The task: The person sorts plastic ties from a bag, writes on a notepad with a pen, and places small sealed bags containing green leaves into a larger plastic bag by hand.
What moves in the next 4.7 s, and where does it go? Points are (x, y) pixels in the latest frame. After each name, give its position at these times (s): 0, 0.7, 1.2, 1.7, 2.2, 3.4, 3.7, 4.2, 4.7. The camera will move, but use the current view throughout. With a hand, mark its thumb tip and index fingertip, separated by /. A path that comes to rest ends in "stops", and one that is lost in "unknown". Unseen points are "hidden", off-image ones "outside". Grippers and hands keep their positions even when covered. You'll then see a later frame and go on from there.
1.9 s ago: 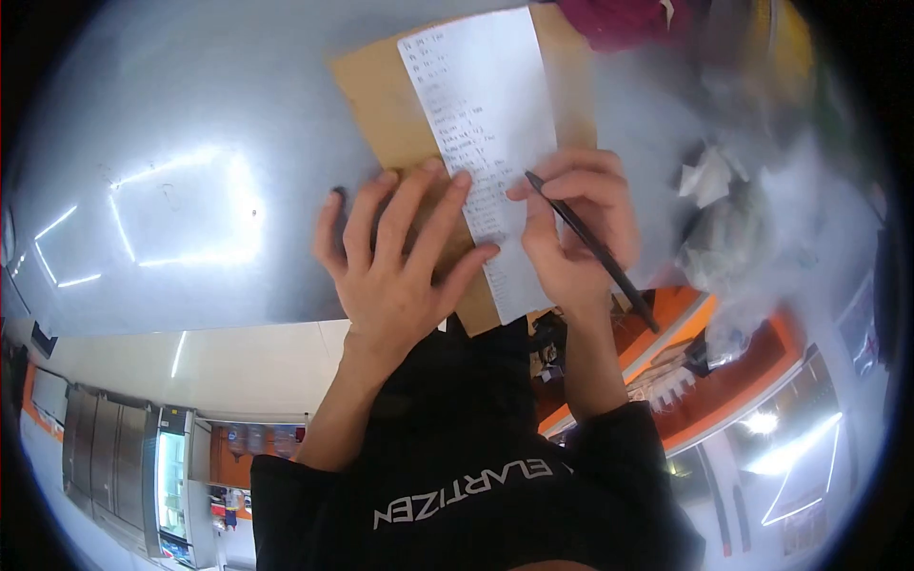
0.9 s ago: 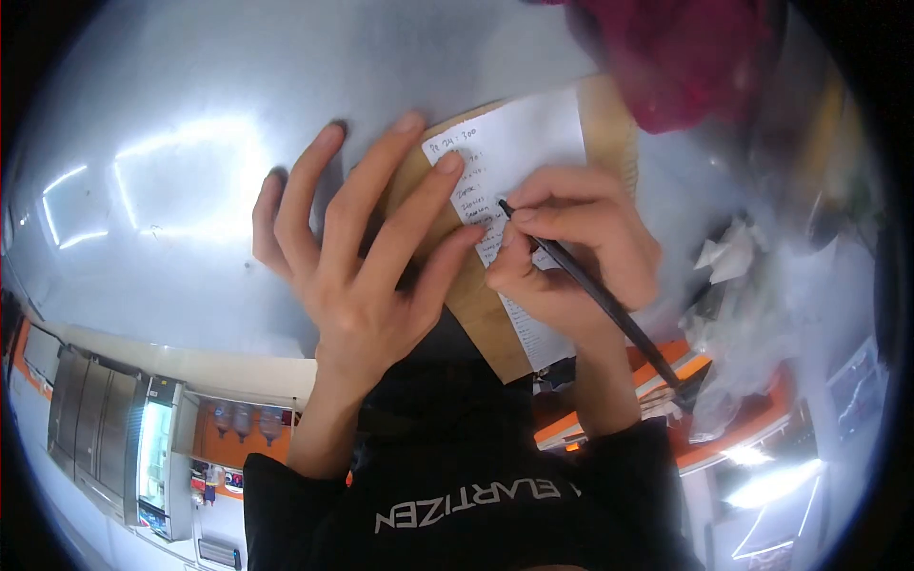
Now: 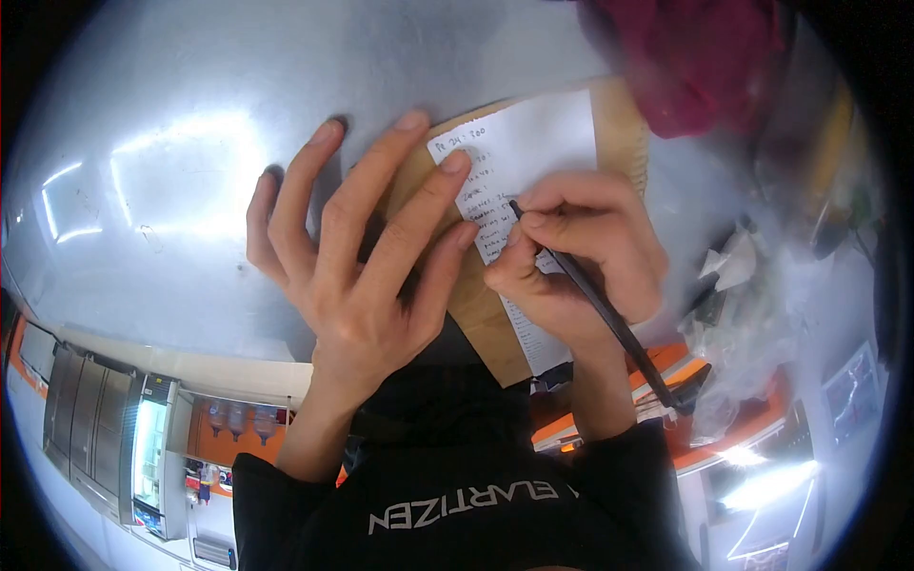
black pen: (593, 295) (610, 297) (655, 276) (642, 290) stops
large clear plastic bag: (735, 350) (735, 350) (735, 350) (735, 350) (734, 323) (736, 329) (745, 356) (715, 286) (701, 273)
left hand: (440, 225)/(452, 167) (449, 227)/(454, 167) (447, 224)/(456, 141) (534, 220)/(536, 99) (726, 409)/(755, 370) (764, 447)/(815, 412) (745, 494)/(805, 425) (722, 348)/(745, 337) (762, 369)/(705, 305)
right hand: (512, 223)/(540, 219) (525, 221)/(569, 214) (636, 326)/(654, 298) (688, 500)/(703, 464) (804, 366)/(808, 354) (757, 383)/(802, 317) (760, 442)/(787, 403) (733, 331)/(758, 318) (772, 354)/(768, 303)

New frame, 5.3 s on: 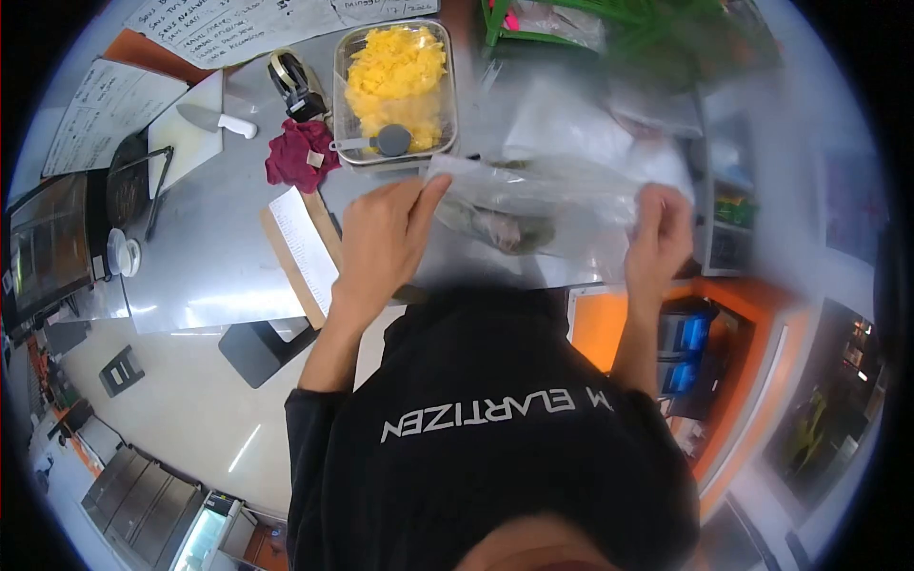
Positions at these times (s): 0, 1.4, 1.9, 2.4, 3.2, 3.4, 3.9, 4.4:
large clear plastic bag: (528, 214) (482, 315) (454, 209) (382, 232) (388, 203) (385, 206) (361, 203) (368, 185)
small sealed bag of leaves: hidden hidden (634, 229) (580, 249) (503, 228) (436, 209) (334, 186) hidden
small sealed bag of leaves: hidden hidden hidden hidden hidden hidden (496, 165) (522, 171)
left hand: (441, 189)/(417, 214) (459, 241)/(477, 195) (370, 174)/(340, 137) (223, 244)/(239, 251) (313, 253)/(296, 196) (300, 274)/(272, 217) (303, 269)/(275, 225) (321, 243)/(294, 201)
right hand: (643, 198)/(643, 191) (638, 213)/(636, 185) (498, 314)/(495, 289) (587, 257)/(592, 239) (470, 258)/(489, 229) (356, 230)/(345, 190) (488, 152)/(493, 145) (532, 144)/(534, 148)

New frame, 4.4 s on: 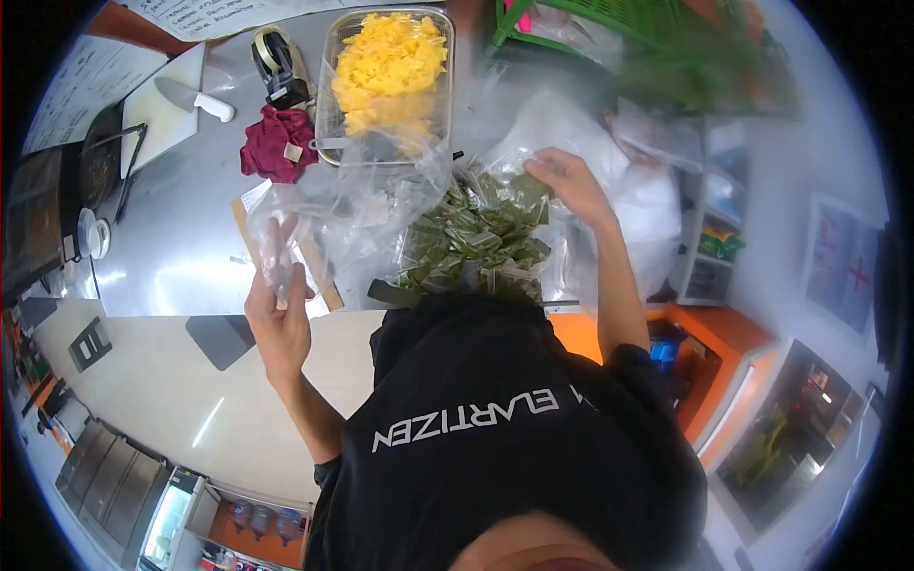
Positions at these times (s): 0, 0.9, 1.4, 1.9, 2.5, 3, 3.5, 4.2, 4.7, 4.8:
large clear plastic bag: (350, 207) (353, 214) (339, 234) (331, 239) (353, 231) (355, 217) (359, 217) (346, 217) (366, 213) (370, 211)
small sealed bag of leaves: (514, 193) (563, 232) (362, 219) (325, 225) (347, 209) (359, 208) (354, 209) hidden hidden hidden
small sealed bag of leaves: hidden hidden hidden hidden hidden (516, 195) (516, 208) (339, 228) (324, 220) (328, 217)
left hand: (297, 269)/(269, 221) (297, 264)/(274, 216) (294, 271)/(254, 214) (297, 277)/(267, 215) (253, 276)/(199, 233) (269, 267)/(216, 220) (280, 272)/(230, 224) (291, 285)/(241, 232) (283, 277)/(256, 243) (285, 275)/(261, 244)
right hand: (529, 167)/(530, 169) (551, 205)/(554, 206) (403, 202)/(397, 187) (346, 178)/(343, 174) (504, 192)/(509, 171) (538, 209)/(547, 203) (519, 229)/(530, 224) (371, 239)/(368, 222) (548, 185)/(551, 167) (543, 175)/(547, 156)

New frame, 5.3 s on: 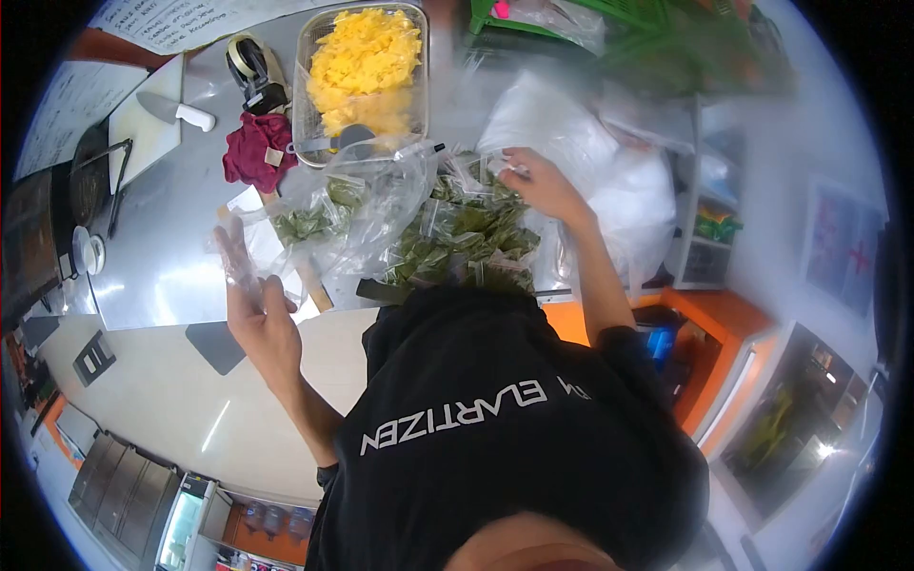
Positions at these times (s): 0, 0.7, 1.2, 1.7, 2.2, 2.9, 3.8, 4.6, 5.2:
large clear plastic bag: (350, 214) (330, 217) (289, 252) (327, 224) (342, 218) (336, 221) (331, 221) (334, 217) (320, 223)
small sealed bag of leaves: (493, 174) (471, 182) (296, 229) (299, 227) hidden hidden hidden hidden hidden
small sealed bag of leaves: hidden hidden hidden (469, 146) (314, 220) hidden hidden hidden hidden
small sealed bag of leaves: hidden hidden hidden hidden (484, 173) (496, 157) hidden hidden hidden
small sealed bag of leaves: hidden hidden hidden hidden hidden hidden (449, 119) (454, 181) (514, 147)
left hand: (274, 281)/(231, 239) (270, 285)/(229, 239) (268, 288)/(225, 243) (273, 299)/(235, 259) (268, 281)/(235, 242) (270, 286)/(230, 241) (263, 284)/(243, 252) (266, 292)/(213, 242) (267, 289)/(224, 247)
right hand: (506, 174)/(510, 171) (494, 132)/(491, 126) (310, 201)/(309, 190) (479, 126)/(465, 131) (495, 171)/(501, 165) (538, 138)/(529, 137) (449, 116)/(461, 100) (461, 199)/(466, 186) (510, 174)/(505, 144)

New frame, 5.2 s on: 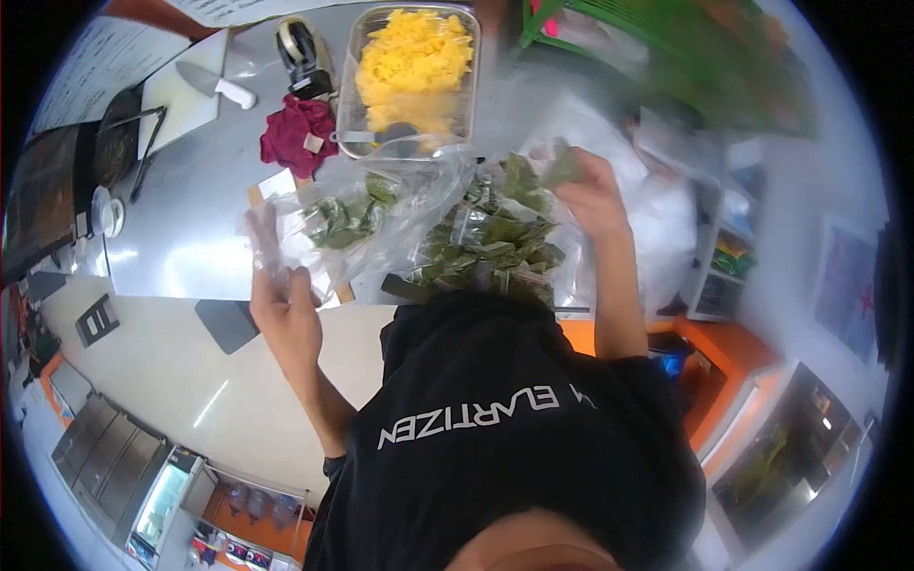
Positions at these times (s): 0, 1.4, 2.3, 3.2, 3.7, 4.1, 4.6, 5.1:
large clear plastic bag: (364, 214) (311, 225) (297, 240) (294, 249) (273, 248) (283, 246) (286, 238) (283, 247)
small sealed bag of leaves: hidden (487, 180) (333, 221) hidden hidden hidden hidden hidden
small sealed bag of leaves: hidden hidden hidden (423, 235) (372, 267) hidden hidden hidden
small sealed bag of leaves: hidden hidden hidden hidden hidden hidden (418, 275) (248, 256)
left hand: (302, 272)/(262, 224) (227, 286)/(175, 260) (253, 294)/(202, 249) (240, 288)/(196, 244) (240, 296)/(195, 251) (233, 296)/(188, 252) (238, 288)/(195, 241) (245, 283)/(201, 240)
right hand: (551, 190)/(548, 161) (490, 185)/(494, 171) (346, 222)/(352, 182) (432, 248)/(425, 247) (368, 265)/(365, 260) (371, 269)/(365, 255) (412, 293)/(410, 279) (280, 244)/(268, 224)

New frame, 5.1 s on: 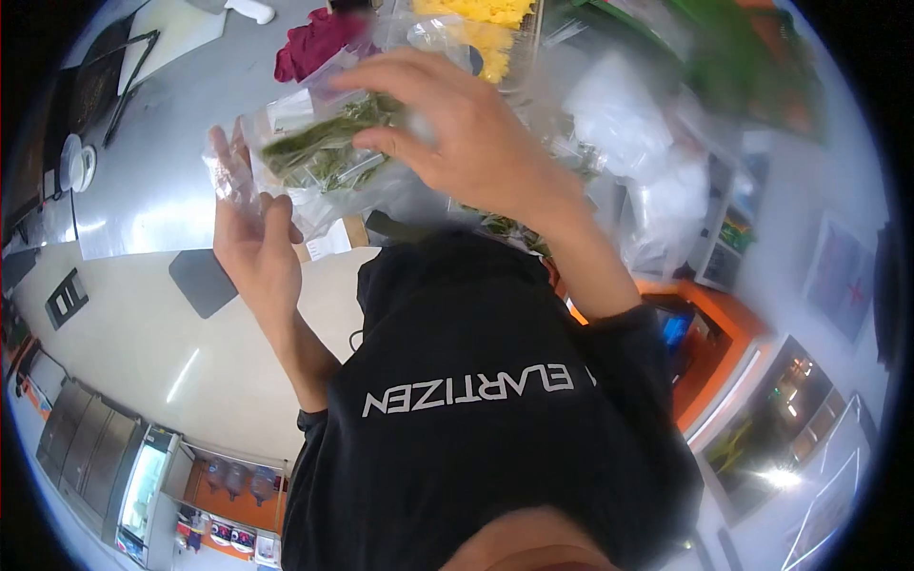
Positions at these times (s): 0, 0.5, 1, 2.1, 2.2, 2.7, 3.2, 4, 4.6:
large clear plastic bag: (343, 150) (353, 130) (329, 140) (376, 132) (372, 133) (372, 135) (365, 135) (350, 134) (357, 126)
small sealed bag of leaves: hidden (466, 199) (433, 127) hidden hidden hidden hidden hidden hidden
small sealed bag of leaves: hidden hidden hidden (502, 191) (499, 189) (498, 183) (505, 111) hidden hidden
small sealed bag of leaves: hidden hidden hidden hidden hidden hidden hidden (463, 133) (540, 140)
left hand: (281, 197)/(218, 137) (275, 191)/(220, 126) (287, 193)/(229, 125) (302, 187)/(240, 118) (296, 188)/(235, 122) (289, 190)/(227, 127) (280, 196)/(217, 131) (238, 193)/(173, 153) (256, 183)/(189, 134)
right hand: (376, 126)/(368, 94) (464, 215)/(458, 180) (460, 107)/(468, 40) (493, 203)/(493, 193) (494, 201)/(492, 192) (492, 204)/(490, 196) (565, 90)/(542, 53) (455, 140)/(465, 114) (559, 115)/(537, 110)

